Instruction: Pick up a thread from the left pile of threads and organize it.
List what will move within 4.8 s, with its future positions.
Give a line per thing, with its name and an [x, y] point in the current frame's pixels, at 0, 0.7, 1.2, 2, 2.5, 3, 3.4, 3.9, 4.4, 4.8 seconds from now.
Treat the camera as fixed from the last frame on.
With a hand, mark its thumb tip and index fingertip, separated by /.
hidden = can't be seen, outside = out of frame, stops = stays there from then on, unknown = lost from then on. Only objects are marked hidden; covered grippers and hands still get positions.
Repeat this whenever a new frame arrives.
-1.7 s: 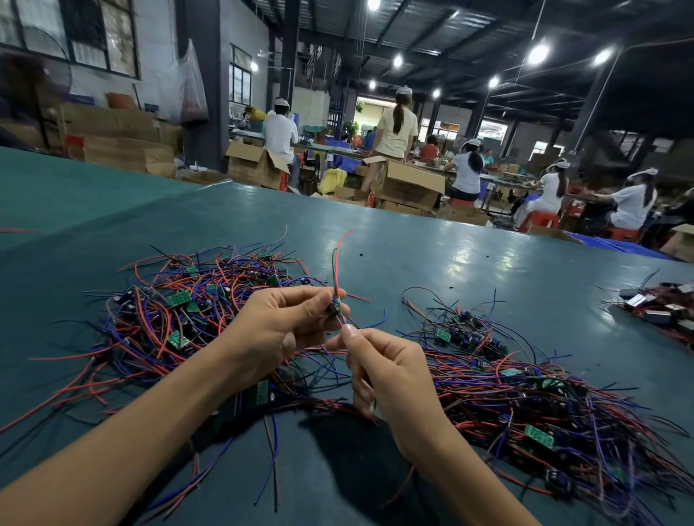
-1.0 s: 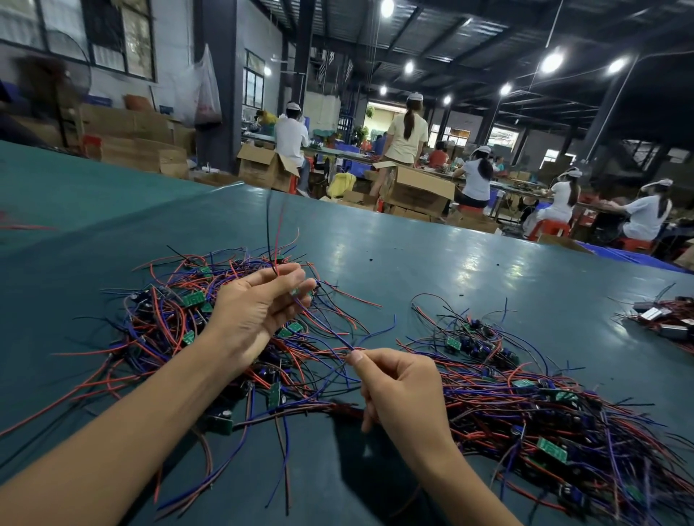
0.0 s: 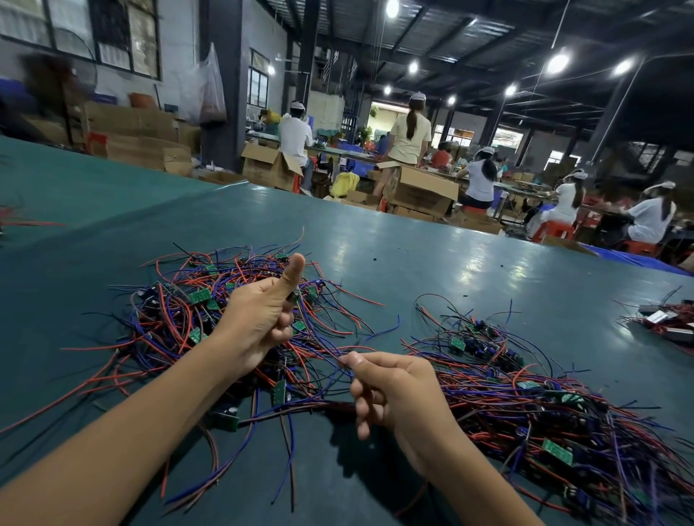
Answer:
small green circuit board with wires: [293, 298] [356, 309] [548, 328] hidden hidden hidden hidden hidden hidden hidden
small green circuit board with wires: hidden hidden hidden hidden hidden [325, 276] [323, 252] [380, 282] [365, 297] [417, 314]
left hand: [303, 256]/[288, 287] [358, 293]/[357, 304] [290, 261]/[301, 273] [319, 320]/[294, 320] [319, 305]/[308, 297] [325, 272]/[325, 265] [311, 253]/[307, 237] [360, 279]/[363, 267] [350, 281]/[377, 297] [374, 314]/[382, 311]
right hand: [345, 358]/[336, 374] [353, 347]/[356, 303] [570, 317]/[546, 330] [412, 300]/[414, 298] [360, 356]/[354, 351] [365, 364]/[360, 350] [362, 363]/[359, 351] [338, 372]/[340, 334] [380, 335]/[365, 311] [398, 315]/[394, 321]

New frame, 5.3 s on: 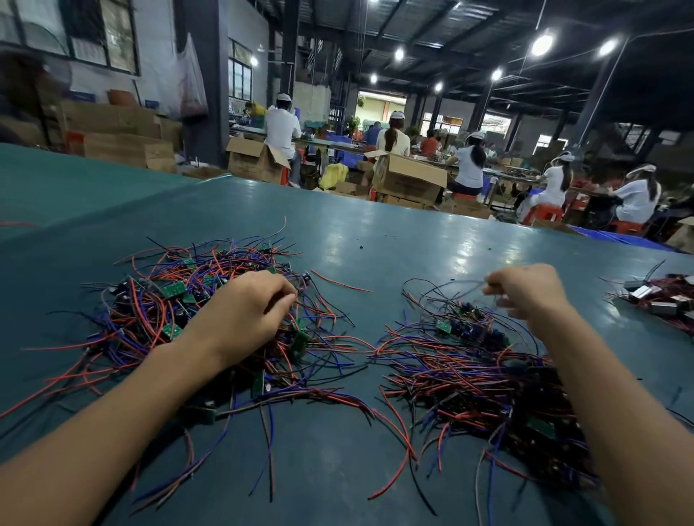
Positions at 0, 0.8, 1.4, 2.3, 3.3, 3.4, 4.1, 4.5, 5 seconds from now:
small green circuit board with wires: [493, 284] [503, 325] stops
small green circuit board with wires: hidden [309, 344] [384, 295] [493, 256] hidden hidden hidden hidden hidden
small green circuit board with wires: hidden hidden hidden hidden [295, 277] [297, 272] [346, 307] [366, 302] [355, 312]
left hand: [293, 296]/[292, 297] [260, 295]/[283, 281] [262, 289]/[281, 272] [288, 303]/[293, 303] [287, 273]/[296, 269] [287, 278]/[298, 269] [337, 315]/[349, 297] [310, 313]/[344, 315] [352, 325]/[360, 344]
right hand: [489, 280]/[487, 289] [283, 343]/[301, 329] [393, 300]/[384, 276] [489, 257]/[493, 247] [344, 338]/[336, 323] [343, 338]/[335, 324] [356, 308]/[342, 303] [368, 299]/[364, 311] [358, 304]/[348, 324]

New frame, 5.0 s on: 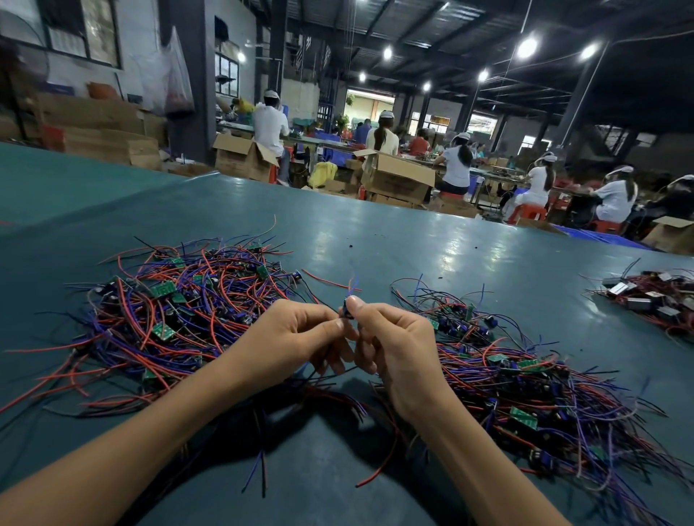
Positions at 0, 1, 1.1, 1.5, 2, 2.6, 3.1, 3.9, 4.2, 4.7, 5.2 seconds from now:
small green circuit board with wires: [347, 310] [414, 285] [428, 284] [331, 324] [304, 351] [305, 375] [336, 313] [404, 323] [393, 317] [348, 318] [390, 288]
left hand: [344, 323]/[352, 342] [359, 396]/[336, 419] [354, 342]/[328, 395] [340, 293]/[349, 315] [292, 267]/[300, 280] [277, 266]/[271, 278] [267, 251]/[289, 265] [277, 271]/[293, 282] [311, 310]/[316, 319] [315, 324]/[319, 333] [315, 328]/[318, 337]
right hand: [350, 302]/[340, 323] [416, 276]/[396, 289] [428, 275]/[407, 285] [332, 319]/[342, 340] [302, 348]/[317, 372] [302, 370]/[328, 385] [336, 313]/[334, 334] [388, 330]/[378, 322] [386, 322]/[370, 320] [348, 319]/[357, 337] [392, 291]/[385, 304]

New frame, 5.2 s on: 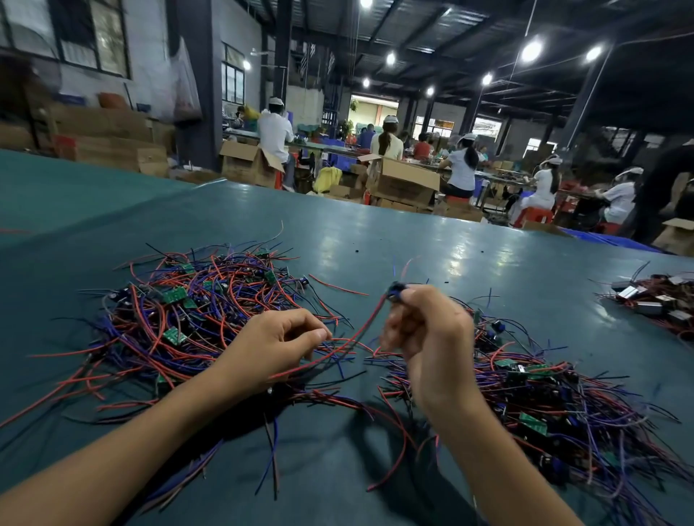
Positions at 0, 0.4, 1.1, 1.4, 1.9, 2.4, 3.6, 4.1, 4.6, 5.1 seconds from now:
small green circuit board with wires: [396, 292] [504, 328] [554, 341] [544, 356] stops
small green circuit board with wires: hidden hidden hidden hidden hidden hidden [329, 319] [471, 301] [485, 342] [485, 342]
small green circuit board with wires: hidden hidden hidden hidden hidden hidden hidden [302, 332] [302, 332] [330, 318]
left hand: [322, 332]/[325, 341] [324, 332]/[326, 341] [328, 339]/[329, 349] [329, 340]/[329, 349] [295, 317]/[289, 293] [271, 316]/[263, 319] [310, 314]/[321, 282] [283, 323]/[268, 323] [302, 331]/[309, 298] [321, 319]/[325, 314]
right hand: [398, 295]/[391, 308] [513, 330]/[514, 346] [553, 343]/[543, 338] [550, 353]/[545, 361] [371, 290]/[372, 291] [332, 357]/[328, 349] [337, 328]/[331, 319] [474, 302]/[474, 315] [367, 315]/[363, 304] [344, 317]/[337, 343]

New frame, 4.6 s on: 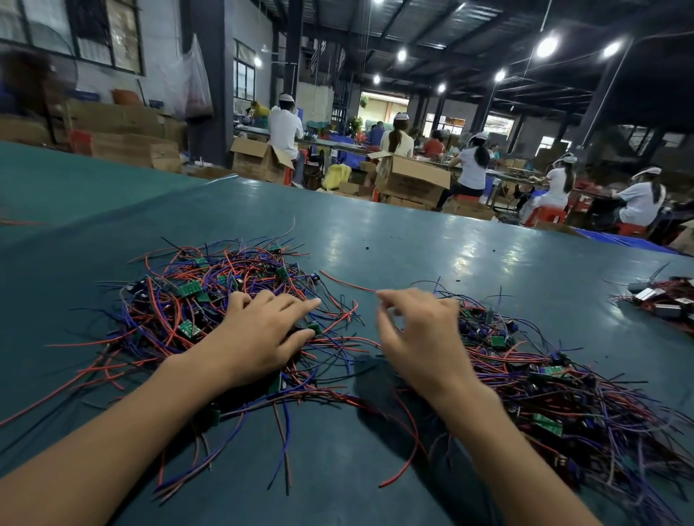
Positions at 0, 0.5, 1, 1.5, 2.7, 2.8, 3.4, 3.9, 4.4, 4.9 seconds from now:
small green circuit board with wires: [313, 328] [342, 314] [377, 310] [481, 314] [478, 324] stops
small green circuit board with wires: hidden hidden hidden hidden [332, 295] [348, 306] [348, 313] [342, 310] [358, 314] [410, 292]
left hand: [314, 327]/[321, 294] [334, 315]/[338, 310] [334, 319]/[346, 302] [286, 325]/[302, 324] [321, 305]/[319, 289] [333, 317]/[335, 300] [342, 320]/[341, 304] [334, 319]/[335, 299] [342, 325]/[344, 300] [318, 318]/[321, 315]
right hand: [380, 312]/[375, 301] [357, 313]/[350, 339] [387, 300]/[371, 307] [482, 304]/[499, 329] [359, 329]/[349, 320] [366, 320]/[352, 310] [426, 291]/[411, 295] [450, 283]/[430, 285] [368, 317]/[361, 327] [417, 295]/[410, 300]

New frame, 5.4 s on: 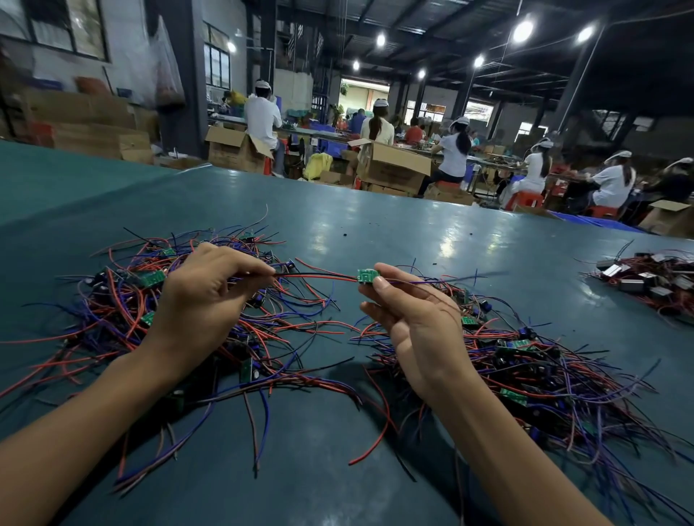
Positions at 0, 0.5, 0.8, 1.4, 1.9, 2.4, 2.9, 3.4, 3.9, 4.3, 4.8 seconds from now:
small green circuit board with wires: [368, 277] [369, 276] [368, 276] [356, 288] [339, 309] [534, 202] [538, 295] hidden hidden hidden hidden
small green circuit board with wires: [247, 370] [247, 370] [247, 370] [247, 370] [247, 370] [247, 370] [253, 376] [277, 316] [306, 293] [335, 295] [329, 298]
left hand: [266, 283]/[266, 268] [265, 284]/[266, 269] [265, 283]/[268, 268] [260, 270]/[264, 266] [263, 261]/[263, 260] [244, 324]/[258, 323] [254, 375]/[275, 362] [268, 318]/[282, 306] [290, 299]/[303, 268] [319, 293]/[329, 283] [305, 314]/[322, 280]
right hand: [376, 288]/[374, 274] [377, 287]/[374, 271] [376, 288]/[374, 272] [391, 276]/[388, 291] [338, 321]/[338, 297] [537, 213]/[555, 181] [542, 314]/[540, 283] [561, 343]/[520, 329] [314, 305]/[309, 316] [344, 291]/[335, 289] [350, 289]/[335, 289]

